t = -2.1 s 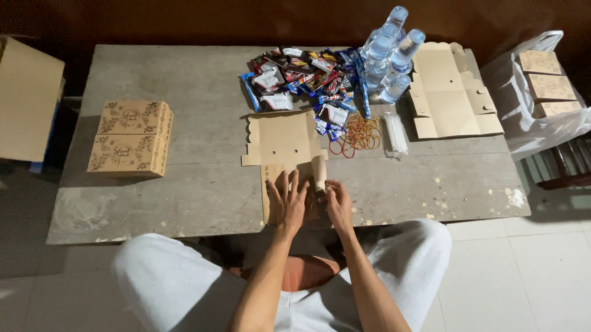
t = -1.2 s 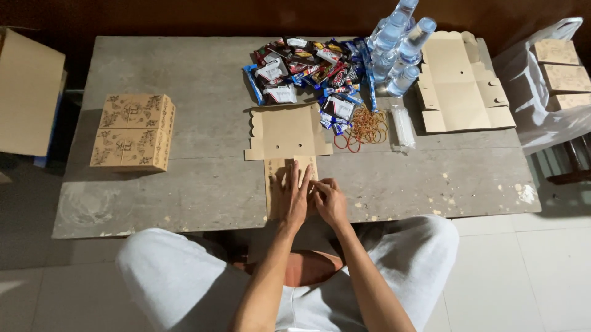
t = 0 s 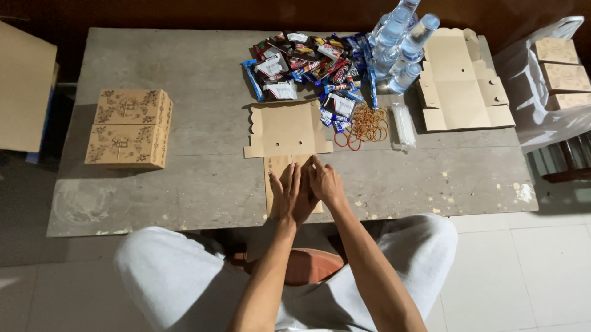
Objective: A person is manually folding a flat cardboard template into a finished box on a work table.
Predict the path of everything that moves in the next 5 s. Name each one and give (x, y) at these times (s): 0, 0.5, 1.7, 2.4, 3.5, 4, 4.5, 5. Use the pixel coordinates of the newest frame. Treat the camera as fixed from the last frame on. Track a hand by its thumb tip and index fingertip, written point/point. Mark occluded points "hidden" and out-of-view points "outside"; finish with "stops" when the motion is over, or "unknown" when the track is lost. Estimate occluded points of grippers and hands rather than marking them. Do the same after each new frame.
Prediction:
brown cardboard box template: (290, 160) (291, 161) (290, 160) (291, 161) (292, 192) (292, 187) stops
left hand: (322, 191)/(307, 167) (312, 186)/(306, 169) (321, 189)/(309, 167) (310, 187)/(307, 169) (314, 190)/(312, 182) (317, 182)/(315, 171) (315, 181)/(314, 171) (305, 186)/(313, 160)
right hand: (309, 169)/(313, 158) (313, 182)/(313, 170) (315, 173)/(311, 157) (325, 205)/(316, 190) (320, 207)/(318, 194) (328, 194)/(331, 185) (335, 184)/(338, 171) (325, 187)/(317, 177)

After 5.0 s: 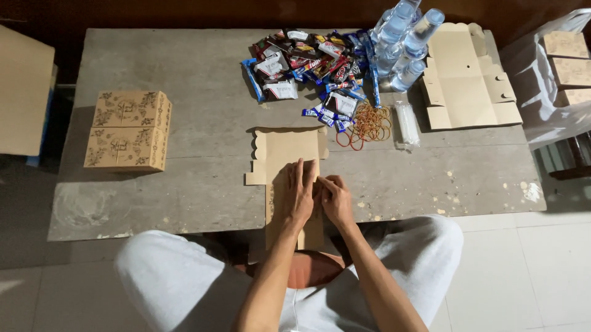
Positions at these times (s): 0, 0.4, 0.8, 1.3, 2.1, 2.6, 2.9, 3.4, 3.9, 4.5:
left hand: (306, 186)/(314, 160) (310, 184)/(311, 176) (306, 184)/(310, 176) (311, 178)/(312, 174) (286, 176)/(291, 161) (254, 191)/(249, 182) (263, 192)/(245, 179) (263, 192)/(245, 178) (264, 196)/(268, 181) (265, 197)/(264, 181)
right hand: (326, 187)/(318, 177) (322, 187)/(316, 176) (320, 184)/(313, 168) (318, 182)/(314, 167) (297, 183)/(298, 166) (273, 191)/(276, 170) (273, 191)/(268, 171) (271, 191)/(263, 174) (275, 191)/(279, 165) (274, 191)/(269, 172)

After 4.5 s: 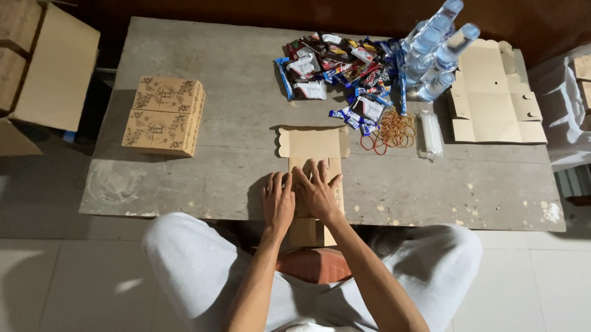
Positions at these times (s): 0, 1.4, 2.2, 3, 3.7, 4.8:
brown cardboard box template: (315, 185) (318, 184) (332, 181) (344, 179) (338, 178) (338, 178)
left hand: (289, 191)/(290, 176) (296, 201)/(293, 194) (300, 217)/(296, 202) (305, 210)/(308, 205) (294, 201)/(293, 193) (291, 205)/(294, 201)
right hand: (297, 186)/(295, 168) (299, 187)/(297, 170) (308, 199)/(321, 193) (321, 209)/(321, 203) (318, 203)/(321, 199) (316, 202)/(322, 201)

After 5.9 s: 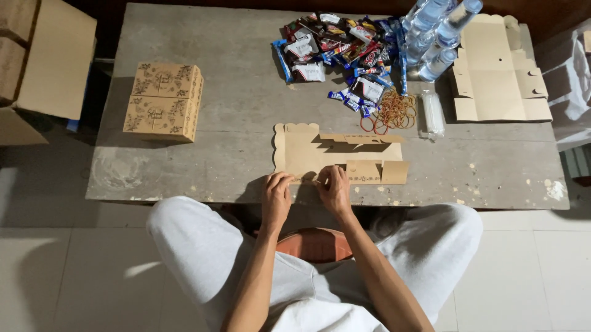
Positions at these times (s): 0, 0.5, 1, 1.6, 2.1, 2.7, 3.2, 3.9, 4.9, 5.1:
left hand: (286, 187)/(293, 180) (310, 186)/(295, 178) (286, 182)/(289, 179) (287, 199)/(284, 187) (285, 183)/(286, 178) (290, 186)/(286, 180) (283, 184)/(286, 180) (289, 181)/(287, 180) (287, 160)/(300, 120) (287, 160)/(298, 125)
right hand: (314, 184)/(322, 176) (317, 182)/(320, 177) (318, 182)/(317, 177) (298, 190)/(304, 181) (301, 189)/(305, 181) (302, 189)/(305, 180) (302, 188)/(306, 180) (311, 178)/(308, 178) (309, 179)/(303, 124) (310, 176)/(303, 130)

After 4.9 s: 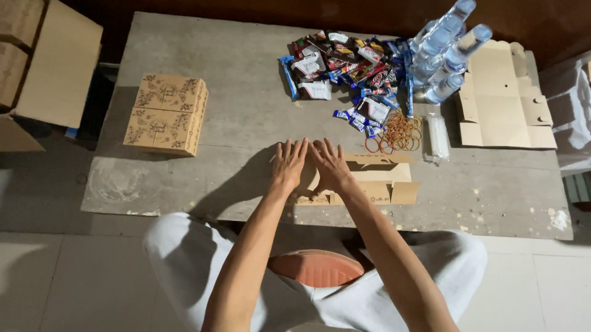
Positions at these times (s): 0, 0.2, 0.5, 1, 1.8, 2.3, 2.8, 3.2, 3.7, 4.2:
left hand: (291, 180)/(306, 141) (290, 180)/(304, 146) (291, 183)/(302, 155) (294, 178)/(300, 163) (298, 190)/(302, 161) (317, 169)/(321, 152) (301, 167)/(298, 153) (293, 158)/(293, 155) (291, 158)/(287, 144) (292, 162)/(293, 155)
right hand: (313, 202)/(309, 145) (314, 199)/(308, 152) (313, 199)/(310, 159) (313, 201)/(306, 159) (318, 193)/(324, 155) (322, 193)/(326, 155) (321, 193)/(328, 155) (323, 192)/(329, 154) (313, 198)/(319, 155) (313, 198)/(321, 156)

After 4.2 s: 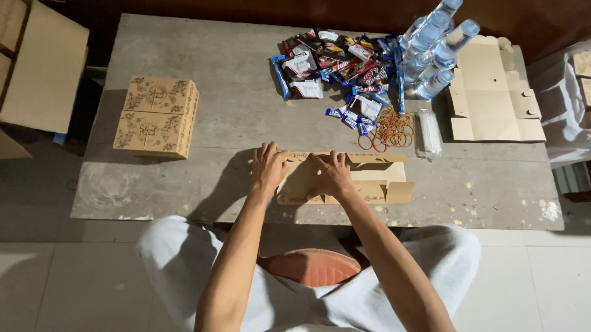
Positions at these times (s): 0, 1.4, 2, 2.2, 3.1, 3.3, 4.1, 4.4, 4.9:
brown cardboard box template: (343, 178) (322, 184) (297, 183) (296, 169) (305, 166) (305, 165) (306, 159) stops
left hand: (284, 163)/(286, 156) (280, 182)/(277, 178) (262, 213)/(259, 199) (280, 212)/(273, 196) (286, 235)/(285, 223) (289, 229)/(286, 223) (284, 211)/(280, 211) (283, 211)/(281, 210) (283, 212)/(284, 205)
right hand: (306, 198)/(314, 155) (296, 218)/(292, 185) (272, 217)/(272, 197) (280, 205)/(278, 190) (331, 235)/(331, 223) (331, 232)/(330, 222) (335, 209)/(333, 203) stops

